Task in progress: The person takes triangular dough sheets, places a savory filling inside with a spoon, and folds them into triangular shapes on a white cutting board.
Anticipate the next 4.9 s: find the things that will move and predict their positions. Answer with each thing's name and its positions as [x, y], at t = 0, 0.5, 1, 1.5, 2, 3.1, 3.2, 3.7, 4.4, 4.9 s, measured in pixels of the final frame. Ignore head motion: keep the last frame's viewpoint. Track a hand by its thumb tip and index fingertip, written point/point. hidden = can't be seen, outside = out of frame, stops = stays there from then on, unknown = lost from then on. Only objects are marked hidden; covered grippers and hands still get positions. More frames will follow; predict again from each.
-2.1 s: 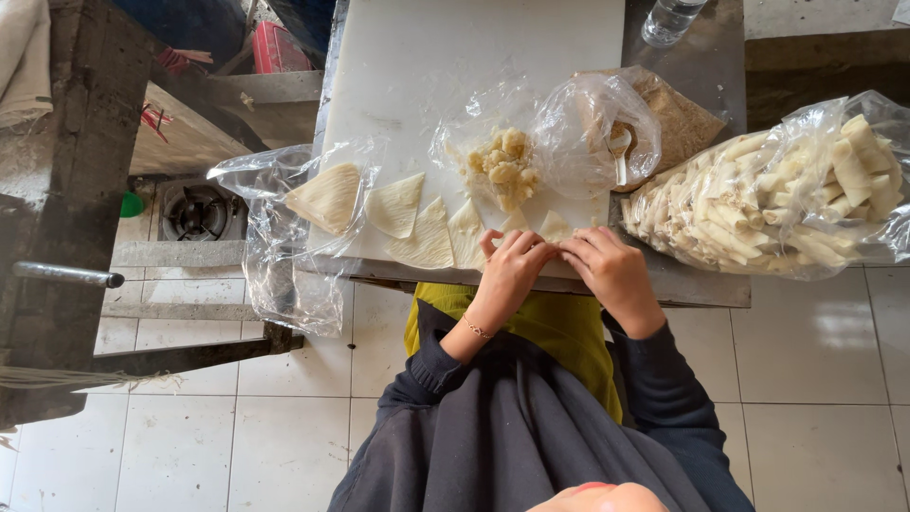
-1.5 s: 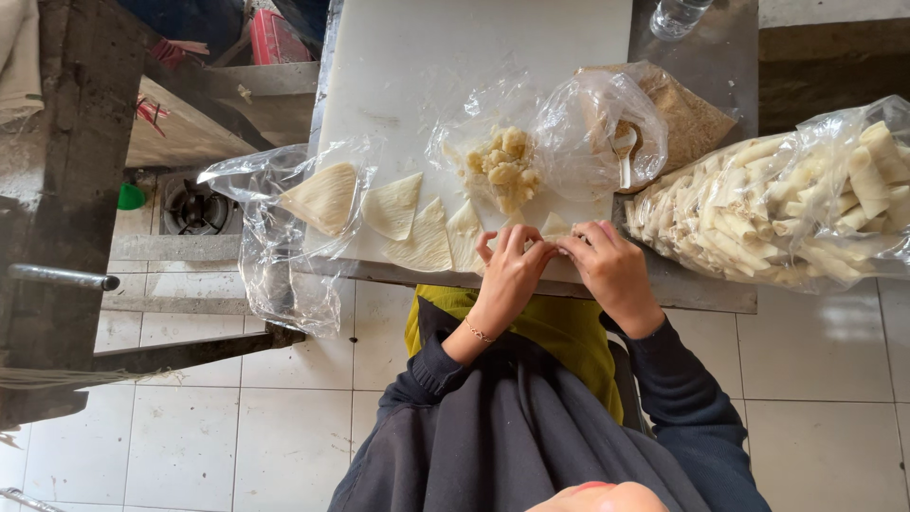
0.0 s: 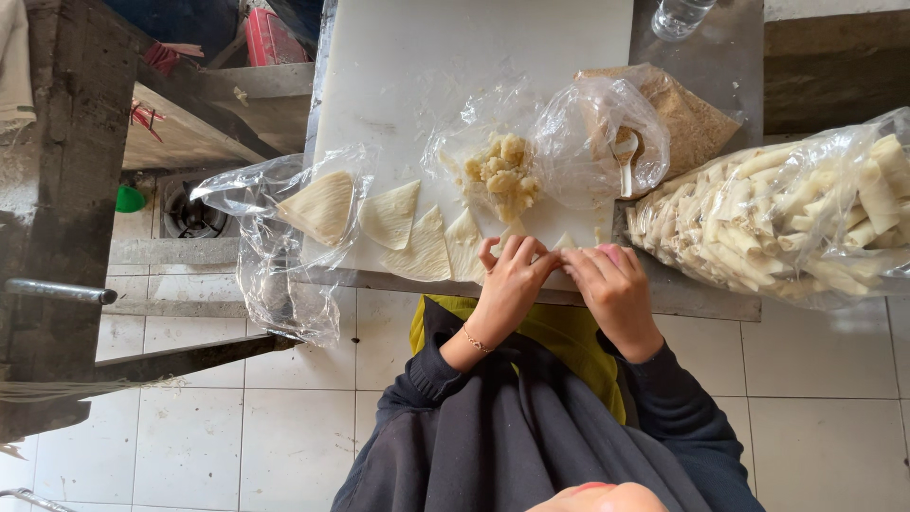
triangular dough sheet: [513, 230] [513, 230] [513, 230] [513, 230] [513, 230] [513, 230] [513, 230] [513, 230] [567, 252] [566, 249]
left hand: [552, 263]/[560, 253] [552, 261]/[557, 249] [552, 262]/[555, 242] [551, 259]/[554, 237] [551, 258]/[554, 232] [503, 280]/[504, 267] [504, 278]/[503, 268] [502, 269]/[500, 264] [549, 289]/[554, 282] [537, 285]/[547, 277]
right hand: [569, 265]/[566, 248] [570, 259]/[566, 246] [573, 252]/[567, 237] [570, 248]/[565, 231] [579, 250]/[569, 223] [871, 289]/[870, 275] [744, 258]/[743, 244] [624, 218]/[635, 186] [625, 202]/[628, 184] [637, 168]/[631, 154]

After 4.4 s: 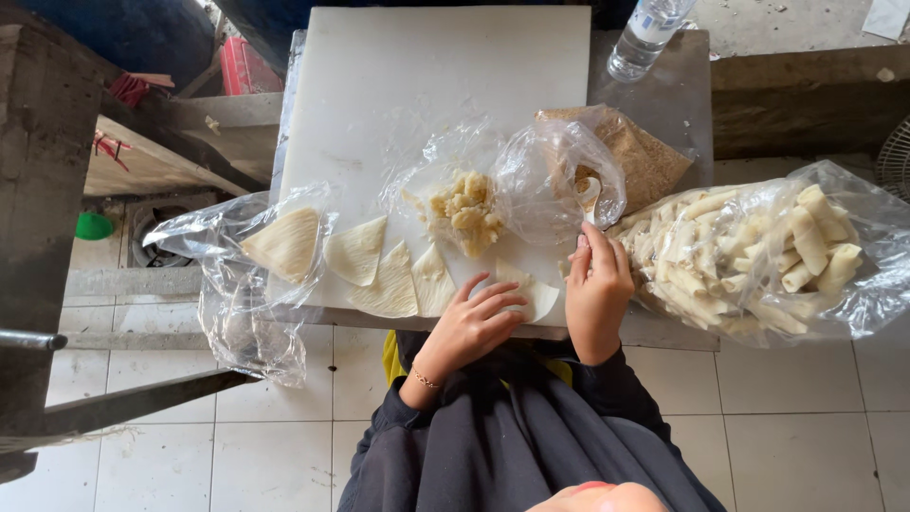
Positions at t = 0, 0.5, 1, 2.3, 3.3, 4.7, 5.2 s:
small white plastic spoon: [589, 199] [585, 178] [585, 173] [542, 319] [590, 249] [575, 196] [575, 196]
triangular dough sheet: [528, 292] [527, 288] [523, 291] [520, 296] [519, 300] [508, 293] [502, 286]
left hand: [515, 324]/[519, 317] [503, 321]/[512, 313] [499, 322]/[508, 314] [497, 328]/[500, 323] [504, 329]/[509, 310] [498, 318]/[495, 314] [500, 308]/[500, 297]
right hand: [584, 239]/[585, 221] [594, 204]/[589, 190] [586, 196]/[585, 181] [578, 362]/[572, 355] [613, 304]/[615, 289] [517, 326]/[515, 309] [514, 297]/[515, 290]

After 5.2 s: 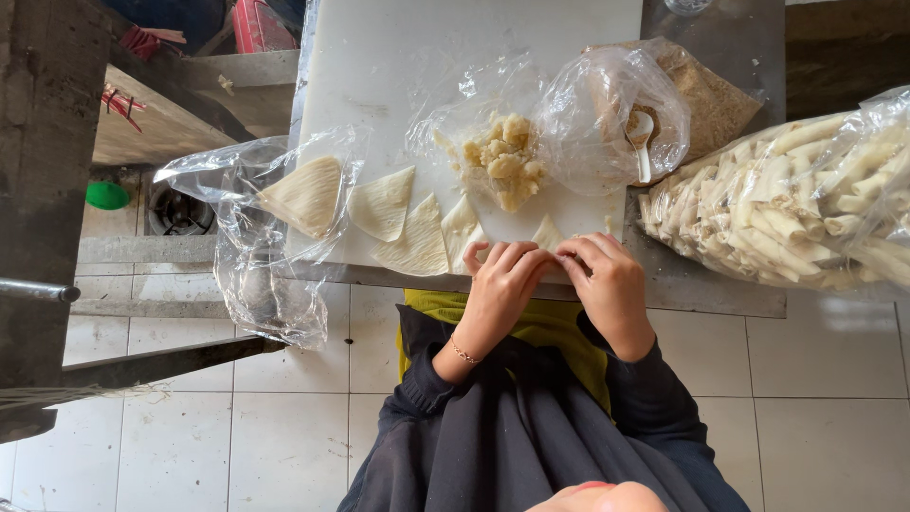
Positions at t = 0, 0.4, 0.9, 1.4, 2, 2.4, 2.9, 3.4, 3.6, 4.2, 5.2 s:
left hand: [547, 267]/[548, 255] [549, 270]/[546, 260] [548, 271]/[546, 255] [546, 270]/[545, 261] [546, 266]/[544, 251] [544, 266]/[546, 243] [540, 265]/[547, 257] [542, 265]/[549, 256] [542, 264]/[550, 255] [542, 259]/[545, 249] [537, 255]/[543, 234]
right hand: [561, 256]/[564, 248] [563, 278]/[561, 257] [567, 265]/[568, 243] [568, 248]/[569, 236] [565, 248]/[567, 237] [561, 267]/[559, 253] [566, 270]/[560, 252] [562, 265]/[558, 250] [570, 264]/[555, 247] [569, 256]/[552, 240] [563, 249]/[551, 231]

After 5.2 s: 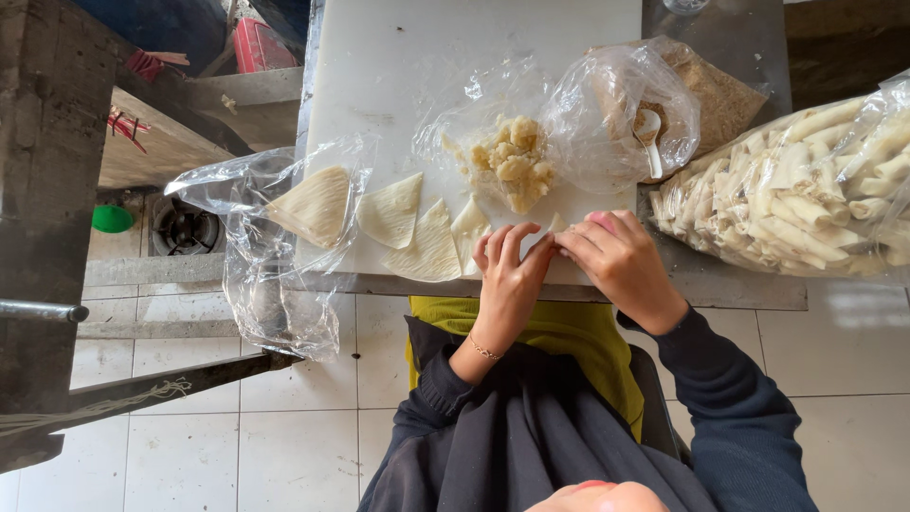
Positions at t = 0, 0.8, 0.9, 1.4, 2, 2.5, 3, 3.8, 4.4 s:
small white plastic spoon: [648, 138] [648, 138] [648, 138] [648, 138] [648, 138] [648, 138] [648, 138] [650, 136] [673, 150]
triangular dough sheet: [555, 233] [551, 235] [552, 230] [548, 224] [548, 221] [579, 213] hidden hidden hidden
triangular dough sheet: [471, 230] [471, 230] [471, 230] [471, 230] [471, 230] [471, 230] [485, 248] [579, 249] [585, 250]
left hand: [546, 256]/[551, 234] [546, 250]/[547, 229] [546, 250]/[546, 227] [547, 249]/[542, 221] [545, 252]/[542, 224] [496, 286]/[498, 265] [500, 276]/[499, 271] [565, 281]/[568, 273] [574, 284]/[578, 275]
right hand: [572, 248]/[559, 231] [567, 244]/[557, 221] [566, 240]/[556, 221] [567, 233]/[557, 214] [584, 243]/[557, 206] [598, 234]/[603, 212] unknown

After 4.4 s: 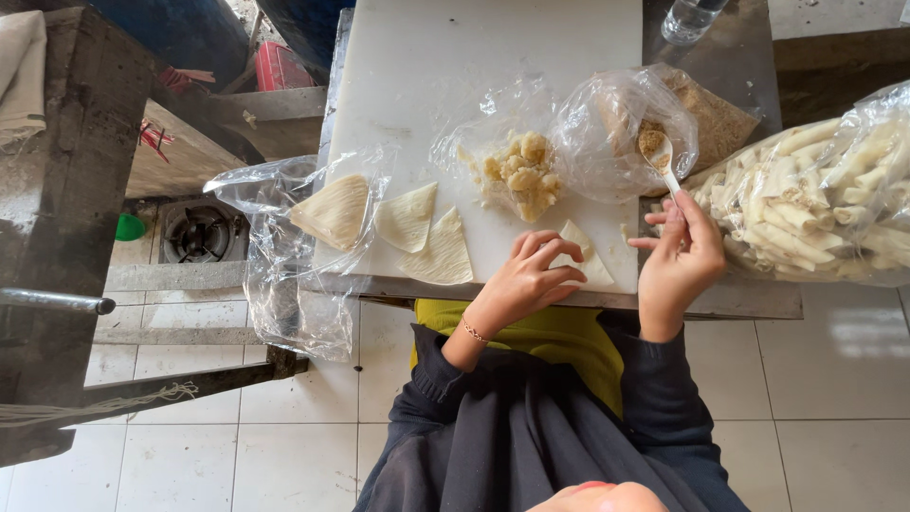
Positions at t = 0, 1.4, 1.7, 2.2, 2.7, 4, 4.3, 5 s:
small white plastic spoon: [664, 164] [595, 290] [634, 232] [645, 157] stops
triangular dough sheet: [583, 255] [570, 272] [570, 273] [573, 275] [572, 271] [565, 255] stops
left hand: [572, 289]/[577, 281] [549, 295]/[556, 289] [549, 299]/[564, 285] [550, 301]/[563, 289] [549, 304]/[563, 292] [558, 278]/[556, 271] [557, 271]/[556, 266] [549, 270]/[560, 259]
right hand: [674, 209]/[676, 188] [647, 322]/[641, 316] [675, 273]/[679, 255] [646, 214]/[667, 187] [586, 308]/[589, 282] [572, 256]/[584, 254] [574, 267]/[578, 254] [571, 269]/[570, 257]

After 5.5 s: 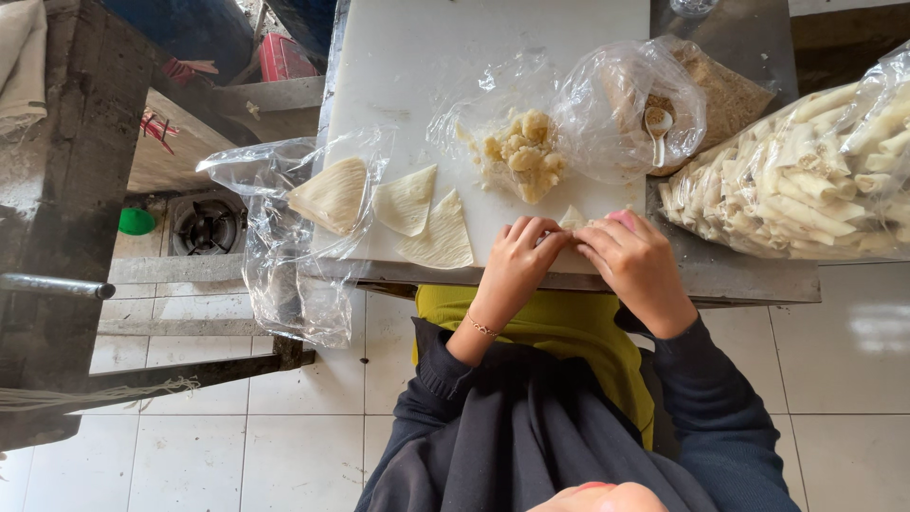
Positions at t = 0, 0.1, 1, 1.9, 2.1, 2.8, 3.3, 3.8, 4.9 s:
triangular dough sheet: [441, 238] [441, 238] [441, 238] [441, 238] [441, 238] [441, 238] [441, 238] [455, 235] [545, 261]
left hand: [554, 247]/[566, 233] [560, 245]/[568, 231] [559, 237]/[566, 215] [563, 248]/[565, 236] [564, 247]/[564, 232] [565, 253]/[567, 220] [509, 261]/[517, 247] [483, 283]/[472, 264] [537, 303]/[537, 283]
right hand: [583, 244]/[578, 229] [584, 239]/[577, 226] [582, 226]/[575, 211] [581, 246]/[578, 228] [581, 243]/[576, 226] [598, 253]/[581, 214] [587, 227]/[576, 209] [659, 231]/[652, 213] [631, 216]/[641, 182]

